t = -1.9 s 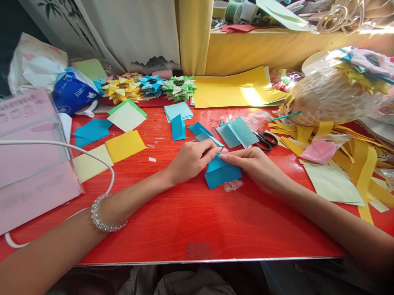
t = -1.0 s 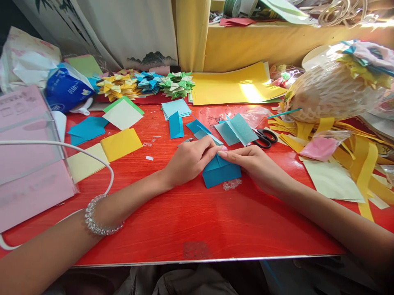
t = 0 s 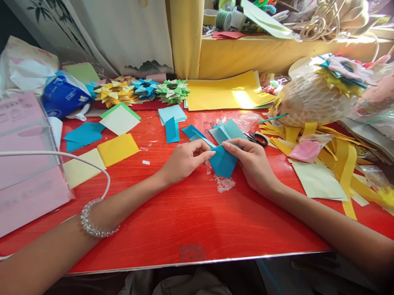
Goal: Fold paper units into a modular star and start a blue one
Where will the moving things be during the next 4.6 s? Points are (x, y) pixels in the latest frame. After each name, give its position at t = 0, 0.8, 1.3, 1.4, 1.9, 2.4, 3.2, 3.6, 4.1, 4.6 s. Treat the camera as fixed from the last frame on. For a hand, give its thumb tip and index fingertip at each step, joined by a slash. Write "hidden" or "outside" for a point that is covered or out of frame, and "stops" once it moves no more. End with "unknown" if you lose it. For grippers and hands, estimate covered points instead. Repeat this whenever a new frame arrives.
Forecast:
left hand: (216, 151)/(211, 157) (213, 149)/(208, 160) (208, 144)/(208, 156) (207, 144)/(207, 155) (208, 147)/(208, 158) (208, 142)/(205, 157) (207, 141)/(201, 158) (208, 143)/(209, 154) (207, 143)/(207, 156) (211, 144)/(212, 154)
right hand: (227, 144)/(223, 146) (221, 150)/(219, 156) (224, 151)/(213, 143) (224, 152)/(212, 145) (226, 151)/(215, 149) (227, 154)/(213, 152) (228, 153)/(215, 146) (230, 152)/(215, 146) (229, 155)/(213, 150) (229, 157)/(212, 154)

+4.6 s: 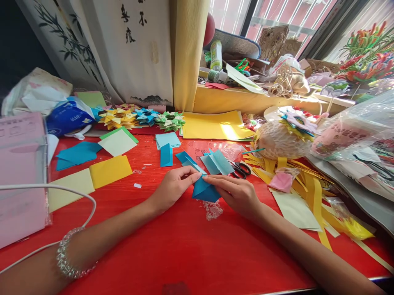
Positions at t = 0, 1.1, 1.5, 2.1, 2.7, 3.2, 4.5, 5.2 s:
blue origami paper: (206, 188) (206, 192) (213, 189) (209, 176) (204, 182) (206, 184) (203, 182) (204, 179)
left hand: (201, 173)/(202, 182) (200, 173)/(200, 182) (206, 182)/(198, 191) (203, 178)/(200, 180) (199, 175)/(196, 175) (199, 175)/(202, 171) (200, 174)/(197, 172) (197, 174)/(199, 178)
right hand: (216, 185)/(202, 182) (208, 182)/(210, 191) (215, 172)/(210, 178) (211, 180)/(207, 186) (209, 177)/(209, 187) (215, 175)/(205, 169) (210, 181)/(201, 178) (215, 178)/(207, 179)

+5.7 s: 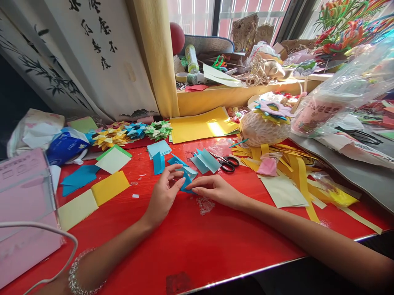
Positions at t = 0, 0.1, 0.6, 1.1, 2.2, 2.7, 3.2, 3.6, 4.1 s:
left hand: (185, 178)/(185, 168) (187, 180)/(191, 168) (189, 182)/(188, 173) (188, 179)/(188, 183) (190, 180)/(187, 181) (189, 181)/(192, 172) (187, 179)/(191, 175) (185, 179)/(190, 177) (190, 180)/(188, 180)
right hand: (195, 190)/(186, 190) (195, 189)/(186, 190) (197, 180)/(199, 184) (195, 183)/(198, 194) (196, 178)/(195, 183) (198, 175)/(196, 176) (200, 175)/(197, 170) (201, 175)/(195, 176) (198, 180)/(192, 181)

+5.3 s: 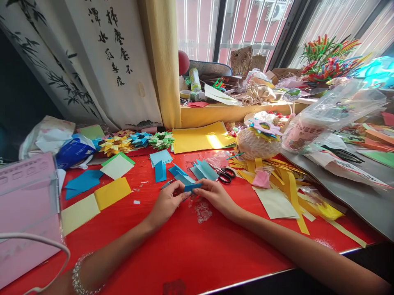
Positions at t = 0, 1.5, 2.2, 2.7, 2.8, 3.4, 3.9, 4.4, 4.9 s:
blue origami paper: (192, 187) (189, 191) (186, 191) (184, 189) (185, 190) (186, 192) (188, 194) (191, 187) (173, 199)
left hand: (191, 191)/(186, 194) (191, 194)/(198, 186) (190, 192)/(195, 185) (189, 189)/(190, 189) (189, 189)/(190, 191) (190, 190)/(190, 194) (189, 189)/(186, 198) (174, 180)/(179, 181) (161, 173)/(162, 168)
right hand: (194, 190)/(192, 189) (194, 191)/(189, 193) (194, 193)/(185, 194) (191, 195)/(188, 194) (190, 197)/(186, 200) (191, 197)/(193, 207) (190, 198)/(195, 206) (196, 191)/(201, 198) (192, 194)/(198, 205)

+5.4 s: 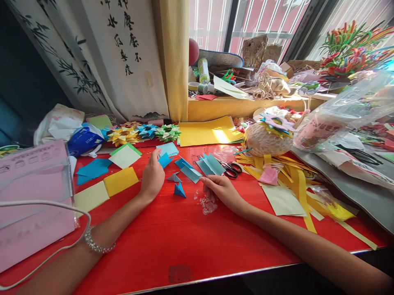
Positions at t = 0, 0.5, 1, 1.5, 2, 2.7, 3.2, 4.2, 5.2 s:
blue origami paper: (164, 160) (201, 185) (199, 186) (202, 190) (202, 191) (202, 189) (201, 188) (203, 189) (202, 196)
left hand: (161, 162)/(163, 149) (191, 190)/(195, 175) (190, 180)/(186, 175) (192, 188)/(197, 185) (192, 194)/(201, 189) (192, 190)/(201, 172) (191, 185)/(196, 175) (193, 192)/(203, 186) (195, 182)/(193, 187)
right hand: (203, 177)/(207, 192) (200, 187)/(197, 197) (203, 182)/(199, 186) (206, 178)/(202, 182) (207, 176)/(201, 180) (205, 177)/(202, 178) (206, 176)/(203, 178) (206, 176)/(199, 176) (199, 188)/(196, 173)

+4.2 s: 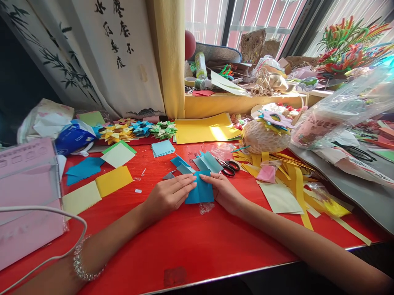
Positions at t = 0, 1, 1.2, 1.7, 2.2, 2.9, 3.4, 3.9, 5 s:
blue origami paper: (199, 188) (199, 196) (199, 197) (198, 196) (201, 190) (198, 194) (196, 196) (196, 196) (196, 203)
left hand: (189, 191)/(199, 186) (191, 182)/(189, 187) (192, 182)/(190, 187) (191, 181)/(188, 188) (192, 183)/(187, 191) (190, 180)/(188, 185) (188, 178)/(189, 183) (187, 178)/(189, 183) (192, 183)/(190, 189)
right hand: (202, 174)/(195, 175) (196, 187)/(193, 172) (195, 189)/(192, 173) (192, 193)/(194, 194) (196, 186)/(197, 188) (193, 189)/(192, 190) (201, 182)/(192, 176) (202, 183)/(189, 180) (196, 188)/(197, 198)

